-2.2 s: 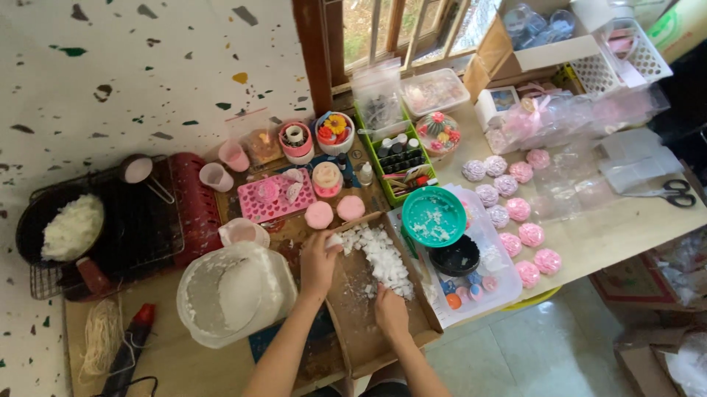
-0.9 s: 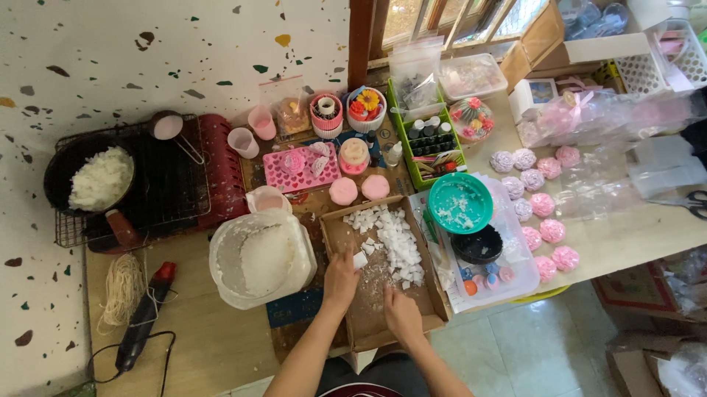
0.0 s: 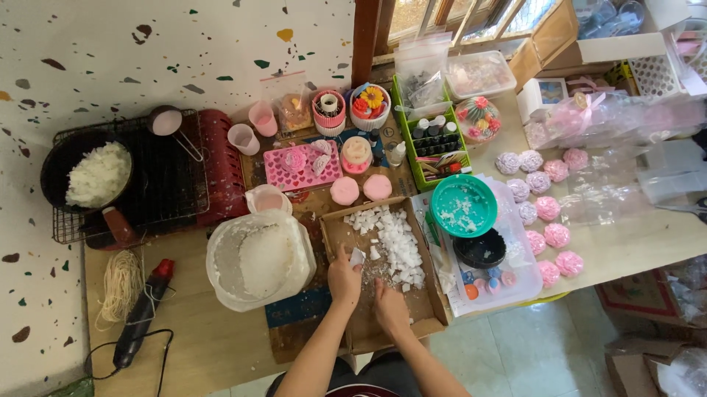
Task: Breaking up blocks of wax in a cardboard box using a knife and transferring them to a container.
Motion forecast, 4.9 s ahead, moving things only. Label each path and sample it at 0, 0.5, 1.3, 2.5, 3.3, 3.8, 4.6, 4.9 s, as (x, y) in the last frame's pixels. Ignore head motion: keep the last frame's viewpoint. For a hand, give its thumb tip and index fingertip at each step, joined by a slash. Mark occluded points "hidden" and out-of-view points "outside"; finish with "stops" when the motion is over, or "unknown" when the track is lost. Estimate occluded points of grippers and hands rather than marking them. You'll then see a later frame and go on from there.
left hand: (358, 265)/(342, 242) (359, 266)/(345, 244) (357, 267)/(347, 246) (352, 269)/(347, 247) (358, 270)/(353, 255) (360, 268)/(347, 255) stops

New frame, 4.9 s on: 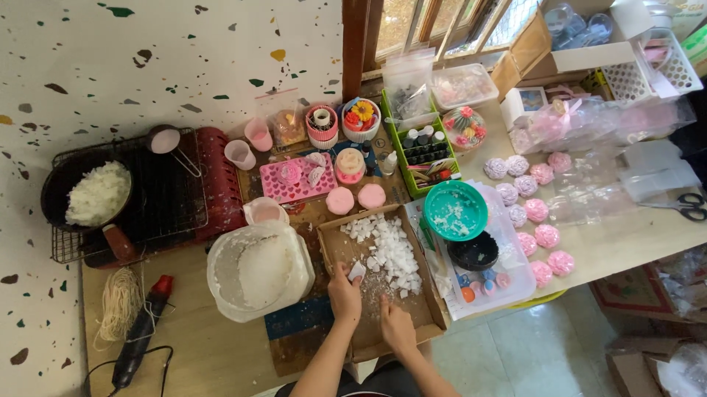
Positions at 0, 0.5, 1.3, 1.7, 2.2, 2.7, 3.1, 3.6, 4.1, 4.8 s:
white wax block: (356, 271) (355, 272) (361, 273) (359, 273) (357, 280) (356, 288) stops
left hand: (358, 276)/(346, 267) (357, 279)/(347, 268) (360, 281)/(352, 259) (360, 280)/(351, 261) (357, 258)/(348, 255) stops
right hand: (383, 297)/(384, 316) (378, 297)/(382, 320) (387, 293)/(394, 314) (381, 290)/(390, 310) (378, 285)/(386, 308) (377, 284)/(384, 306) (381, 288)/(384, 311) stops

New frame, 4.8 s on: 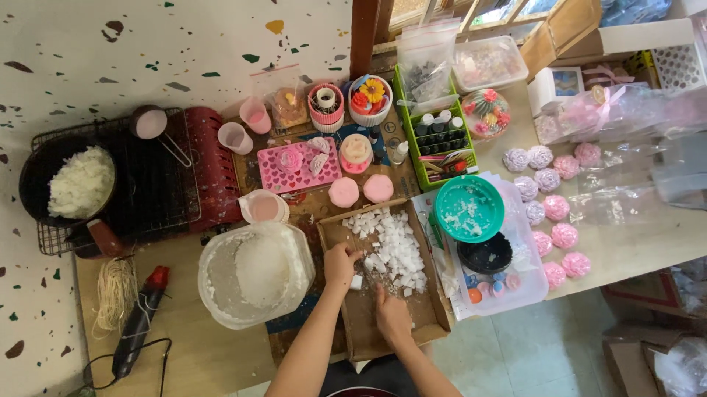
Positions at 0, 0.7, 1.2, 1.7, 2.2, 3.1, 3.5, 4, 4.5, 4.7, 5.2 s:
white wax block: (356, 282) (356, 282) (356, 282) (356, 282) (356, 282) (356, 282) (356, 282) (356, 282) (359, 274) (361, 262) (362, 263)
left hand: (362, 252)/(349, 259) (371, 249)/(357, 253) (368, 249)/(357, 256) (368, 251)/(352, 255) (365, 253)/(352, 260) (359, 266)/(358, 263) (359, 268)/(359, 271) (354, 247)/(351, 247) (353, 279)/(358, 264) (363, 272)/(358, 257) (358, 270)/(359, 260)

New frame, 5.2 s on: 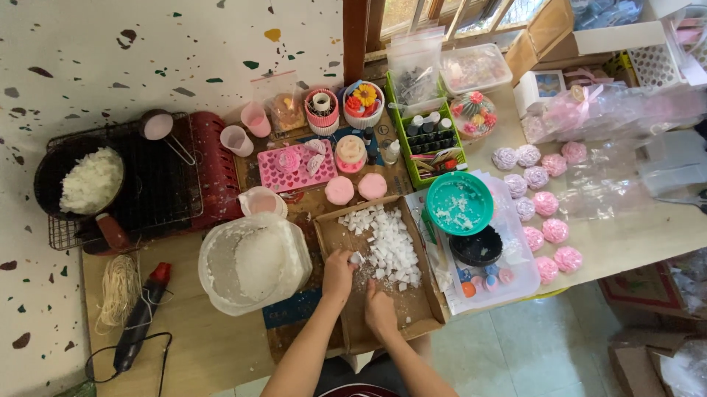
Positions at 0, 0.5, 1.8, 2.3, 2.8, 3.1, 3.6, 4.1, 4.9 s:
left hand: (352, 265)/(353, 255) (349, 262)/(353, 252) (361, 241)/(345, 240) (354, 259)/(343, 261) (357, 263)/(352, 259) (360, 252)/(347, 261) (357, 255)/(344, 260) (353, 263)/(350, 261) (356, 256)/(343, 260)

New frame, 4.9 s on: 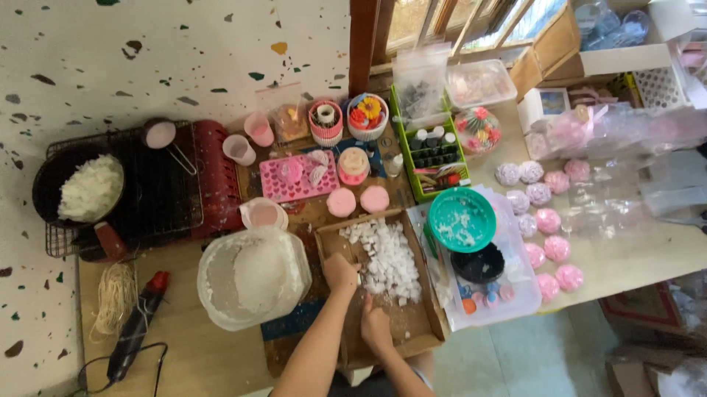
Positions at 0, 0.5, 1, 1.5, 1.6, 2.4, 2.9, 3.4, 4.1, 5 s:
white wax block: (359, 278) (358, 271) (360, 270) (348, 301) (348, 301) (358, 269) (358, 271) (360, 272) (357, 275) (364, 274)
left hand: (359, 266)/(345, 269) (356, 276)/(351, 263) (362, 261)/(348, 256) (358, 263)/(344, 265) (354, 259)/(342, 262) (358, 276)/(357, 258) (359, 259)/(351, 265) (346, 252)/(353, 264) (358, 276)/(351, 275) (360, 274)/(359, 275)
right hand: (367, 293)/(369, 318) (376, 297)/(376, 310) (372, 293)/(376, 317) (367, 296)/(371, 319) (370, 295)/(373, 319) (381, 294)/(382, 312) (370, 290)/(374, 314) (369, 289)/(371, 312) (376, 290)/(375, 304) (372, 298)/(372, 318)

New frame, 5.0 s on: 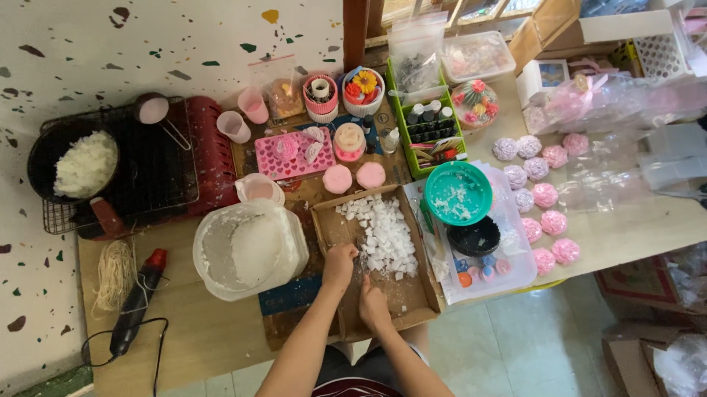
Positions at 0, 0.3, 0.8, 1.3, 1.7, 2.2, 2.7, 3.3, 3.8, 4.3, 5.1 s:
small knife: (363, 270) (362, 269) (361, 269) (364, 271) (360, 269) (382, 269) (384, 274) (362, 268) (357, 267) (405, 264) (395, 272)
left hand: (353, 252)/(352, 253) (344, 254)/(347, 254) (346, 253)/(347, 255) (344, 253)/(345, 253) (344, 252)/(346, 252) (352, 245)/(349, 237) (351, 254)/(349, 250) (341, 254)/(344, 245) (343, 253)/(344, 248) (371, 262)/(369, 248) (368, 255)/(368, 247)
right hand: (366, 276)/(367, 296) (365, 276)/(365, 298) (364, 275)/(364, 295) (369, 277)/(371, 302) (360, 281)/(363, 287) (383, 273)/(380, 292) (387, 280)/(388, 303) (367, 273)/(369, 290) (362, 272)/(369, 293) (409, 274)/(401, 299) (396, 280)/(396, 300)

